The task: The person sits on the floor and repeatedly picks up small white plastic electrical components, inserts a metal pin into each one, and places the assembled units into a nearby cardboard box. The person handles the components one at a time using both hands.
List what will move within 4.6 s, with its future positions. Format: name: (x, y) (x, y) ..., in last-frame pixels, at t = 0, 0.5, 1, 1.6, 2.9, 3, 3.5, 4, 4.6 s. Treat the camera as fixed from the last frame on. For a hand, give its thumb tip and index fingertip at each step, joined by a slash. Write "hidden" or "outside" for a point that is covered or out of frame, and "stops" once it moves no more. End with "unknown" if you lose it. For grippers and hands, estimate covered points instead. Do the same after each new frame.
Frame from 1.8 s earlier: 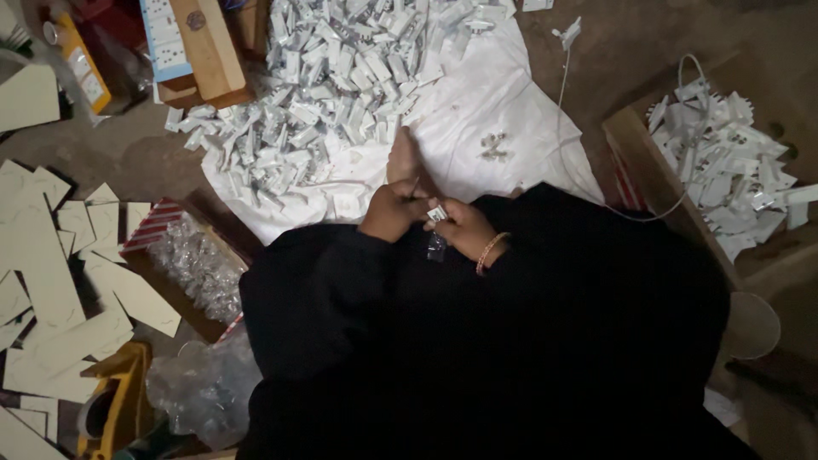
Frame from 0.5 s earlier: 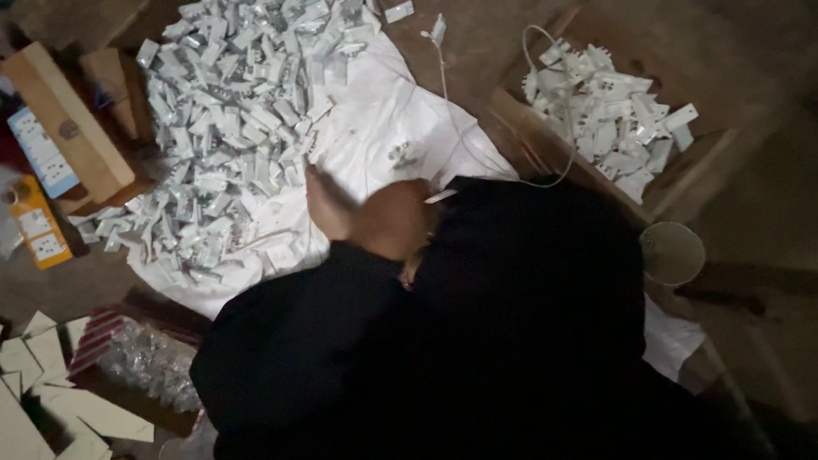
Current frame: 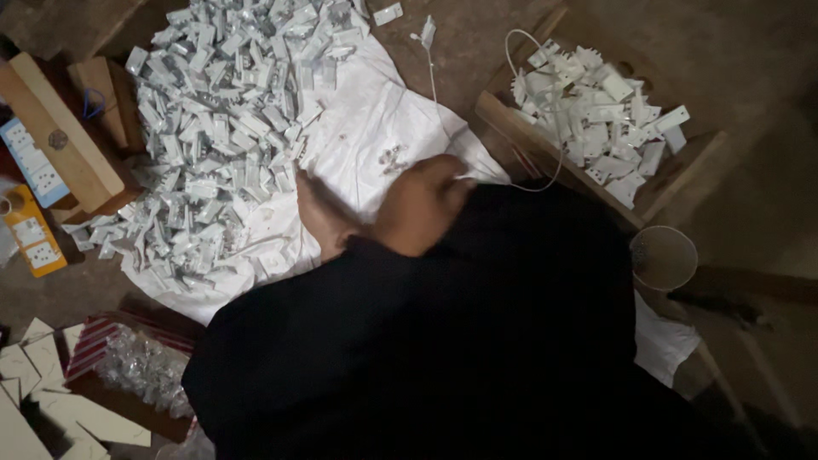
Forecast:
small metal screwdriver: hidden (197, 229) hidden hidden (338, 244) (339, 243) (349, 253) hidden hidden
white plastic socket module: hidden hidden hidden (323, 225) (365, 236) (366, 238) (371, 242) (370, 249) (360, 249)
left hand: (470, 184)/(464, 170) (216, 232)/(213, 235) (221, 242)/(222, 244) (313, 233)/(321, 230) (348, 264)/(329, 246) (364, 269)/(329, 245) (374, 268)/(348, 258) (374, 272)/(361, 268) (367, 263)/(353, 261)
right hand: (354, 254)/(347, 234) (367, 249)/(358, 247) (362, 233)/(363, 241) (362, 223)/(356, 225) (361, 220)/(350, 222) (362, 222)/(353, 224) (363, 220)/(359, 226) (355, 226)/(353, 241) (357, 222)/(359, 230)

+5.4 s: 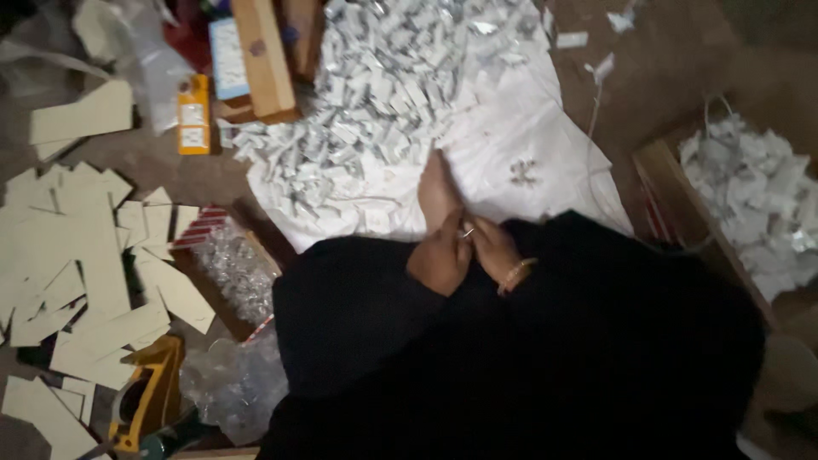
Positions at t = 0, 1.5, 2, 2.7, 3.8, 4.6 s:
small metal screwdriver: (465, 234) hidden (395, 270) (510, 240) (468, 174) (469, 204)
white plastic socket module: hidden (455, 274) (433, 266) (564, 223) (515, 171) (567, 156)
small clear plastic wrapper: hidden (431, 269) (420, 286) (541, 262) hidden hidden
left hand: (466, 240)/(462, 210) (409, 268)/(430, 276) (410, 278)/(418, 281) (523, 251)/(521, 256) (471, 183)/(474, 177) (478, 211)/(469, 208)
right hand: (469, 226)/(461, 219) (441, 288)/(437, 284) (429, 279)/(415, 265) (589, 212)/(550, 213) (498, 187)/(498, 182) (557, 170)/(570, 161)

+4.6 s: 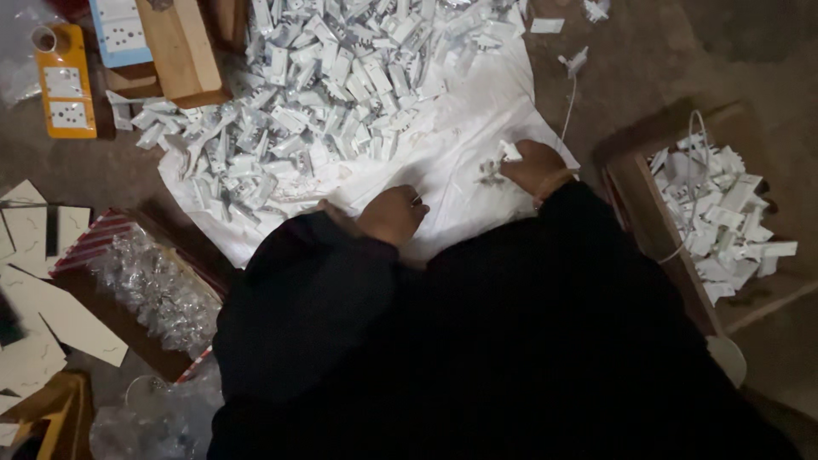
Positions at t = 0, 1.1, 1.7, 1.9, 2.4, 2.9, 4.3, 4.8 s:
small metal screwdriver: (417, 201) (423, 189) (421, 180) (422, 182) (424, 186) hidden hidden hidden
white plastic socket module: (510, 151) (443, 192) (439, 204) (438, 205) (439, 191) hidden hidden hidden
left hand: (427, 209)/(415, 204) (431, 200)/(429, 183) (426, 188)/(424, 192) (427, 192)/(425, 195) (433, 194)/(427, 192) (405, 210)/(400, 209) (456, 204)/(455, 184) (202, 275)/(207, 276)
right hand: (501, 165)/(511, 155) (438, 205)/(454, 202) (432, 218)/(435, 203) (431, 221)/(437, 204) (434, 209)/(444, 198) (446, 183)/(454, 197) (493, 151)/(437, 145) (425, 175)/(411, 176)

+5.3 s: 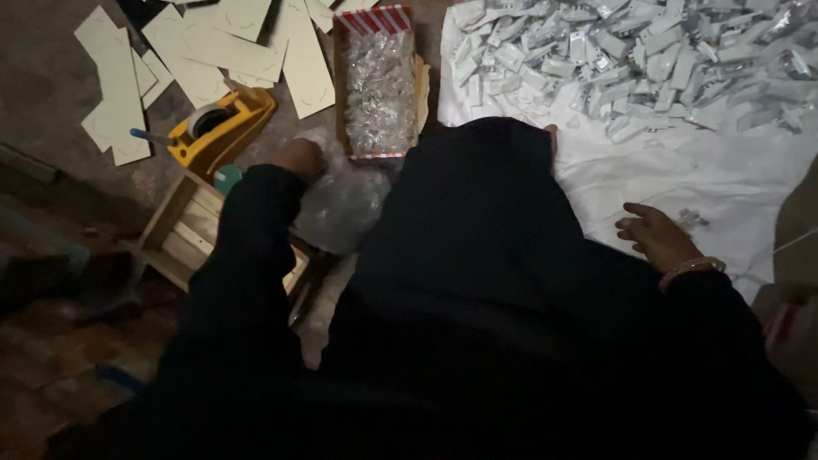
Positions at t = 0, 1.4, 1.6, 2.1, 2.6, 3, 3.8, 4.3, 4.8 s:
small metal screwdriver: hidden hidden hidden (644, 167) (632, 154) (634, 154) hidden hidden (680, 183)
left hand: (317, 165)/(310, 164) (433, 118)/(421, 110) (588, 145)/(575, 129) (641, 179)/(631, 168) (634, 170)/(625, 161) (632, 167)/(620, 161) (676, 129)/(661, 80) (646, 156)/(658, 136) (668, 196)/(664, 190)
right hand: (625, 221)/(627, 208) (700, 226)/(725, 211) (657, 238)/(669, 218) (595, 227)/(593, 224) (763, 233)/(778, 221) outside (668, 256)/(684, 234) (652, 259)/(666, 240) (663, 246)/(688, 224)

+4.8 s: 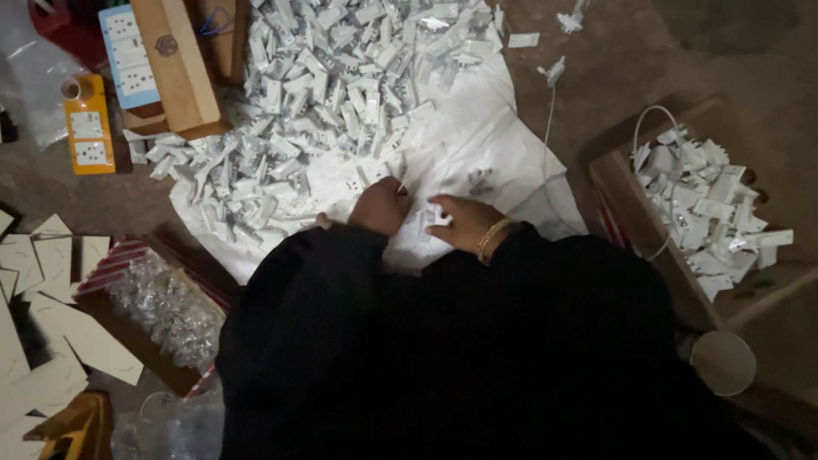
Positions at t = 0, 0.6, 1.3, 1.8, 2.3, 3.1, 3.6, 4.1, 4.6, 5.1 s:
small metal screwdriver: (401, 184) hidden hidden hidden (442, 202) (451, 213) (448, 224) hidden hidden hidden
white plastic socket module: (437, 217) (434, 198) (441, 187) (451, 192) (467, 204) (471, 208) (468, 208) (451, 201) (444, 196) (450, 203)
left hand: (403, 199)/(400, 195) (415, 195)/(419, 199) (446, 209)/(428, 208) (429, 201)/(439, 204) (433, 216)/(432, 208) (469, 238)/(439, 225) (464, 235)/(444, 231) (455, 217)/(435, 191) (440, 205)/(432, 166) (438, 190)/(446, 181)
right hand: (431, 237)/(432, 205) (438, 195)/(431, 178) (449, 183)/(443, 166) (462, 170)/(450, 178) (467, 167)/(457, 185) (461, 179)/(462, 193) (465, 174)/(452, 191) (460, 170)/(455, 187) (450, 186)/(437, 185) (442, 219)/(440, 215)

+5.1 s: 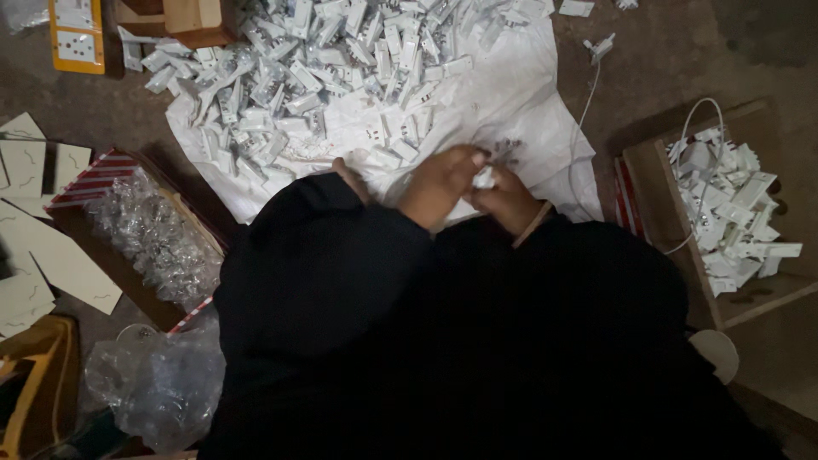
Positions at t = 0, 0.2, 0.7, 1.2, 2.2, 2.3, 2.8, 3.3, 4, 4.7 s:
white plastic socket module: (483, 178) (487, 168) (485, 173) (475, 153) (482, 153) (481, 154) (484, 151) (489, 148) (528, 128) (487, 162)
small clear plastic wrapper: hidden hidden hidden hidden hidden hidden (444, 193) (444, 193) (444, 193) (471, 149)
left hand: (481, 161)/(486, 153) (485, 171)/(484, 161) (477, 174)/(476, 173) (456, 153)/(453, 156) (463, 162)/(461, 151) (457, 158)/(459, 149) (454, 145)/(454, 144) (457, 148)/(459, 149) (416, 139)/(422, 140) (473, 160)/(469, 145)
right hand: (467, 192)/(464, 188) (470, 188)/(462, 172) (471, 184)/(465, 172) (482, 156)/(471, 145) (489, 148)/(473, 143) (489, 148)/(473, 143) (503, 144)/(480, 138) (513, 139)/(485, 137) (555, 120)/(532, 122) (508, 150)/(495, 142)

